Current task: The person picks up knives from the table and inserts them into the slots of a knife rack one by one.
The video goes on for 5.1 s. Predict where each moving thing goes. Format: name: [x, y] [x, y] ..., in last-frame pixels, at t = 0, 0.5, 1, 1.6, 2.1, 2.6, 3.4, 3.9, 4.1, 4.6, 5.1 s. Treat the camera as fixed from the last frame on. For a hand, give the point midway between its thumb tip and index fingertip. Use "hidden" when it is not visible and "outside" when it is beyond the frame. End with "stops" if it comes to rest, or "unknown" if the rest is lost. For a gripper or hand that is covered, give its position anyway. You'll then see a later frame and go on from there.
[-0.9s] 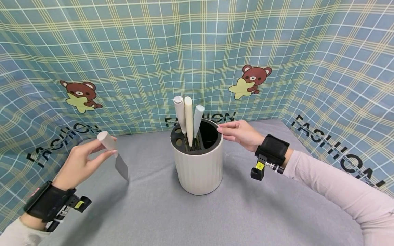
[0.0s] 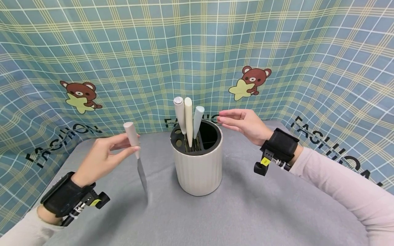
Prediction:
cleaver with pale pink handle: [137, 156] [152, 158] [166, 158] [178, 162] [181, 162] [180, 163] [181, 163] [182, 160] [185, 160] [193, 156] [206, 146]
left hand: [138, 143] [154, 145] [169, 146] [185, 149] [187, 150] [184, 153] [165, 137] [169, 134] [171, 136] stops
right hand: [221, 118] [210, 136] [193, 143] [178, 146] [178, 148] [178, 149] [184, 142] [191, 140] [194, 139] [206, 134] [225, 125]

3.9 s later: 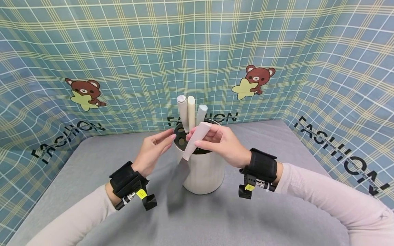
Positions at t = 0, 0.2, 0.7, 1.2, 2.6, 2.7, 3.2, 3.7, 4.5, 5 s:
cleaver with pale pink handle: [185, 159] [188, 158] [196, 155] [209, 145] [256, 120] [258, 119] [257, 113] [252, 107] [241, 98] [236, 97]
right hand: [194, 139] [197, 138] [209, 134] [228, 124] [285, 103] [287, 103] [286, 97] [281, 90] [262, 74] [255, 74]

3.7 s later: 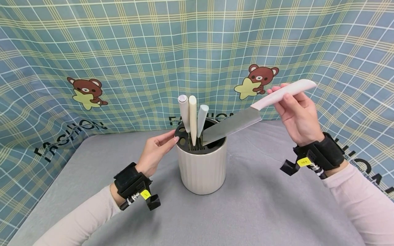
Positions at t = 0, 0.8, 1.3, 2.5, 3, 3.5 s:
cleaver with pale pink handle: [255, 108] [243, 98] [238, 98] [217, 116] [210, 127] [205, 134]
right hand: [284, 90] [265, 74] [258, 74] [228, 99] [217, 112] [212, 122]

